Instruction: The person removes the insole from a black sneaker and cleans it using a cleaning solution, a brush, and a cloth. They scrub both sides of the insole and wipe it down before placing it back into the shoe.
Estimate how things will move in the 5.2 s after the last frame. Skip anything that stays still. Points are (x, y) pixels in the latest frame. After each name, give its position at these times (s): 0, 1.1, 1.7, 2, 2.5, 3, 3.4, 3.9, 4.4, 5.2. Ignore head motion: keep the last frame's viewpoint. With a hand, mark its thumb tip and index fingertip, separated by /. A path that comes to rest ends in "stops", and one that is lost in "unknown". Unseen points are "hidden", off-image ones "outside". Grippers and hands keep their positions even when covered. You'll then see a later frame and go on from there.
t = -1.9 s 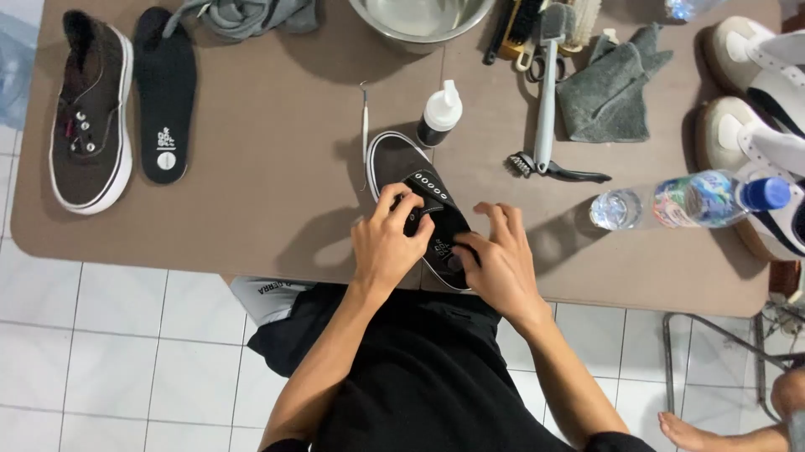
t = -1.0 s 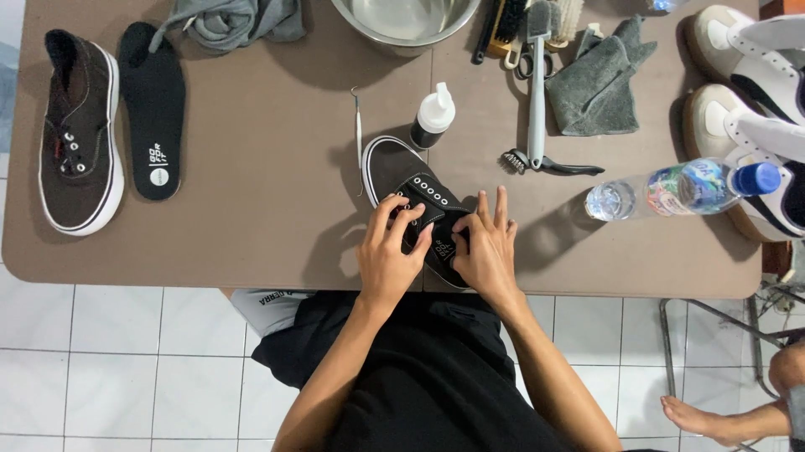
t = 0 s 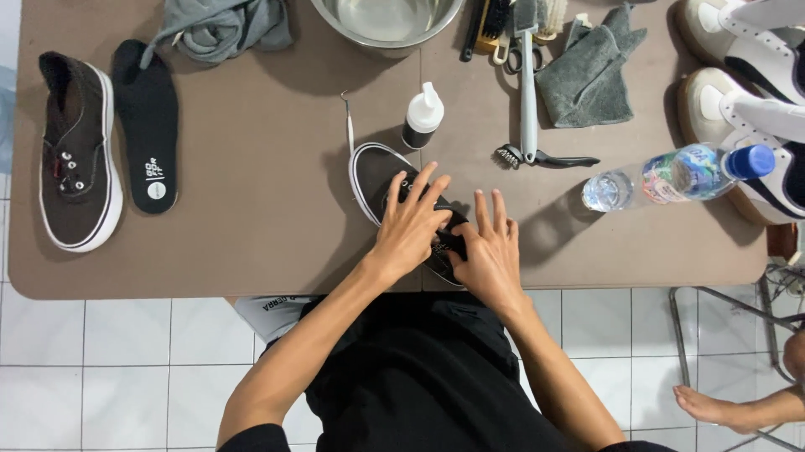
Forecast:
black sneaker with white sole: (410, 211) (343, 203) (211, 137) (172, 122) (201, 124) (142, 151) (74, 186) (10, 283) outside outside
black insole with white logo: (443, 255) (387, 260) (284, 217) (274, 202) (295, 202) (275, 227) (346, 179) (318, 181) stops
left hand: (430, 232)/(438, 226) (374, 265)/(257, 247) (177, 192)/(201, 137) (151, 175)/(171, 126) (144, 144)/(188, 110) (138, 168)/(184, 130) (24, 228)/(83, 174) outside/(63, 264) outside outside
right hand: (449, 257)/(457, 236) (394, 255)/(407, 256) (280, 203)/(305, 210) (282, 190)/(300, 198) (311, 193)/(333, 207) (331, 244)/(355, 253) (393, 210)/(393, 234) (371, 198)/(383, 205) (91, 431)/outside outside

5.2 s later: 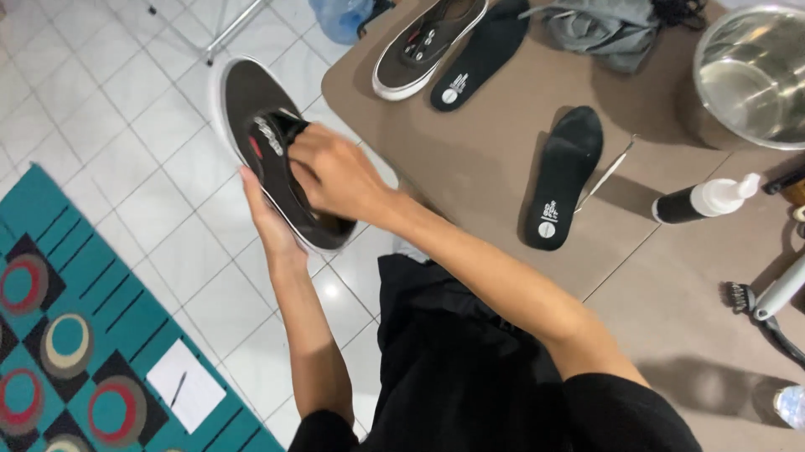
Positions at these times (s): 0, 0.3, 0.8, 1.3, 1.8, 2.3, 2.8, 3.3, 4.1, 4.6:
black sneaker with white sole: (279, 153) (191, 150) (282, 145) (298, 176) (293, 178) (304, 187) (284, 147) (345, 166) (428, 112) (495, 129)
black insole with white logo: (562, 177) (562, 177) (562, 177) (562, 177) (562, 177) (562, 177) (562, 177) (562, 177) (566, 168) (624, 152)
left hand: (241, 154)/(281, 139) (230, 177)/(206, 171) (302, 191)/(236, 169) (319, 203)/(284, 205) (274, 193)/(290, 165) (270, 193)/(312, 168) (282, 191)/(263, 200) (325, 204)/(289, 184) (447, 164)/(407, 139) (511, 123)/(504, 134)
right hand: (291, 165)/(297, 175) (341, 134)/(332, 85) (270, 222)/(242, 169) (362, 136)/(357, 110) (318, 179)/(314, 179) (335, 212)/(317, 184) (354, 129)/(336, 124) (278, 270)/(266, 181) (540, 184)/(585, 153) (642, 160)/(689, 127)

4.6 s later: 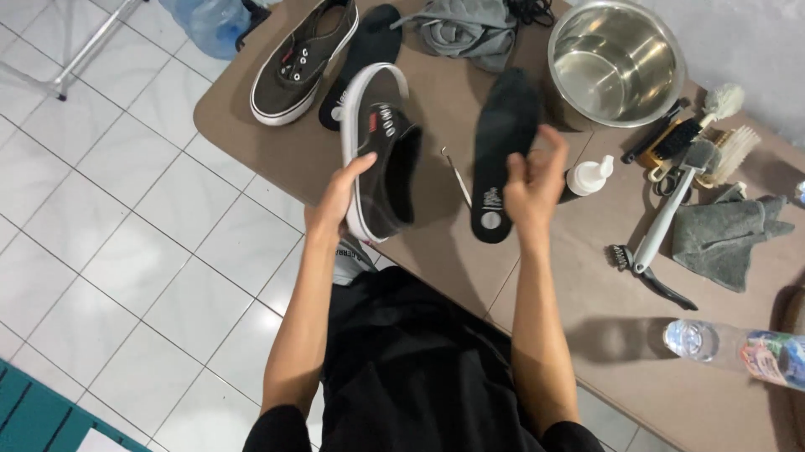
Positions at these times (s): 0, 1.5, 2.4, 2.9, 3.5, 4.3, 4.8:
black insole with white logo: (503, 153) (208, 280) (425, 237) (497, 192) (495, 189) (489, 202) (494, 209)
black and white foam pump bottle: (584, 180) (584, 180) (584, 180) (584, 180) (576, 195) (547, 176) (547, 178)
thin metal pick tool: (458, 178) hidden (568, 245) (599, 248) stops
left hand: (389, 150)/(390, 155) (208, 276)/(203, 284) (430, 251)/(424, 209) (485, 220)/(467, 167) (512, 181)/(509, 158) (511, 169)/(495, 151) (500, 172)/(500, 165)
right hand: (519, 158)/(548, 127) (412, 170)/(412, 167) (571, 243)/(575, 225) (617, 240)/(658, 229) (551, 210)/(589, 163) (529, 169)/(557, 129) (532, 168)/(569, 136)

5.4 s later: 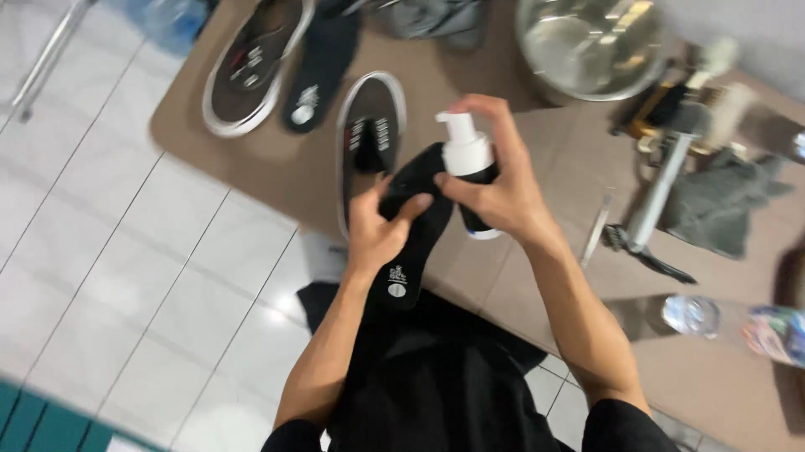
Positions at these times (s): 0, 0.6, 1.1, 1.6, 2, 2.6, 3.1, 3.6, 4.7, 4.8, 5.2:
black insole with white logo: (413, 226) (238, 326) (246, 328) (245, 319) (230, 311) (222, 313) (218, 313) (216, 315) (441, 261) (450, 266) (480, 246)
black and white foam pump bottle: (470, 172) (198, 277) (201, 281) (222, 268) (230, 278) (235, 278) (234, 281) (235, 290) (477, 226) (496, 224) (535, 195)
left hand: (432, 195)/(421, 186) (145, 302)/(193, 289) (199, 310)/(173, 315) (210, 306)/(162, 303) (185, 293)/(148, 302) (215, 303)/(204, 306) (163, 325)/(166, 321) (181, 318)/(131, 307) (443, 212)/(430, 199) (454, 214)/(444, 203) (497, 207)/(489, 197)
right hand: (435, 181)/(453, 114) (200, 301)/(143, 266) (196, 306)/(148, 270) (212, 289)/(170, 249) (221, 303)/(170, 268) (231, 299)/(179, 275) (234, 298)/(180, 280) (231, 303)/(178, 287) (449, 226)/(467, 180) (471, 222)/(496, 176) (511, 199)/(531, 153)

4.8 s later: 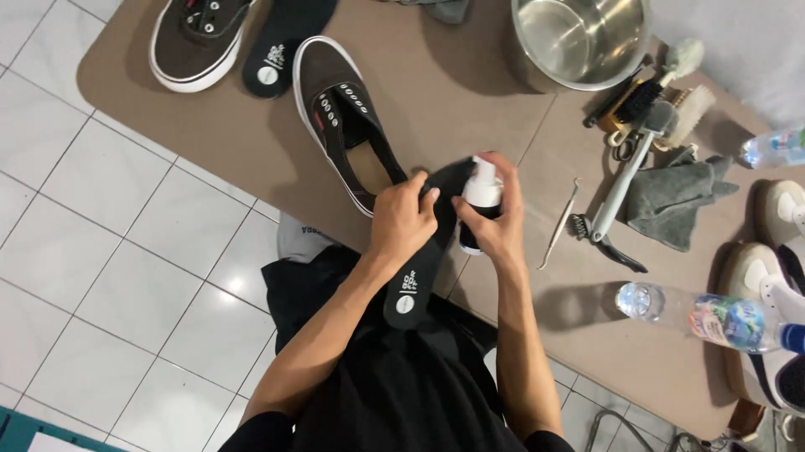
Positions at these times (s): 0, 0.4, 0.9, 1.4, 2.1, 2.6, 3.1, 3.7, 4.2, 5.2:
black insole with white logo: (428, 245) (458, 226) (465, 214) (463, 214) (464, 214) (463, 215) stops
black and white foam pump bottle: (479, 203) (518, 176) (524, 188) (496, 196) (575, 163) stops
long-handled grey brush: (631, 171) (631, 171) (631, 171) (631, 171) (631, 171) (628, 165) (713, 184) (536, 225) (545, 209) (541, 228)
left hand: (435, 191)/(424, 178) (478, 187)/(470, 176) (468, 207)/(475, 175) (471, 216)/(485, 197) (473, 217)/(493, 194) (474, 216)/(493, 192) (473, 219)/(490, 193) (472, 220)/(490, 196) (476, 220)/(494, 198) (485, 233)/(499, 202)
right hand: (453, 200)/(483, 153) (493, 178)/(519, 131) (498, 202)/(509, 152) (487, 214)/(479, 176) (555, 156)/(646, 129) (618, 162)/(644, 165) (700, 192)/(691, 187) (533, 223)/(522, 207) (536, 209)/(527, 187) (544, 231)/(528, 204)

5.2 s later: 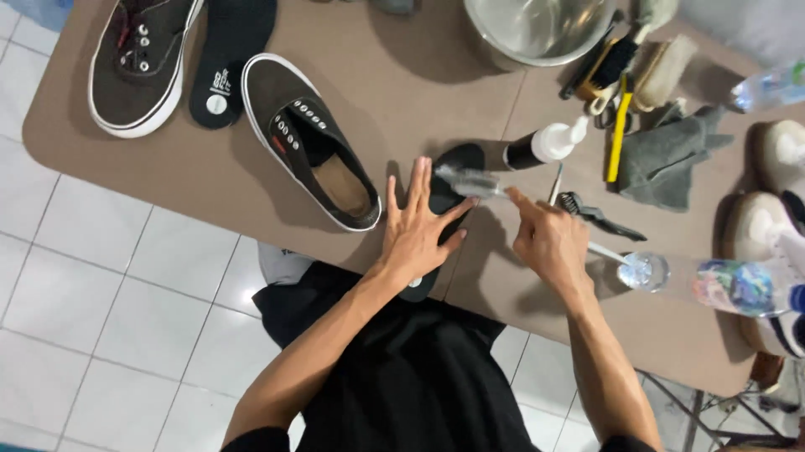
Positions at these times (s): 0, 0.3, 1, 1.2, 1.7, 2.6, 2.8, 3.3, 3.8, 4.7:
long-handled grey brush: (528, 211) (506, 204) (516, 213) (525, 201) (519, 203) (518, 202) (529, 212) (525, 216) (529, 205) (507, 209)
right hand: (529, 219)/(508, 193) (501, 206)/(483, 176) (517, 221)/(495, 192) (514, 212)/(498, 174) (512, 210)/(491, 181) (506, 213)/(478, 171) (523, 224)/(496, 188) (521, 227)/(495, 188) (513, 207)/(499, 167) (491, 218)/(473, 175)

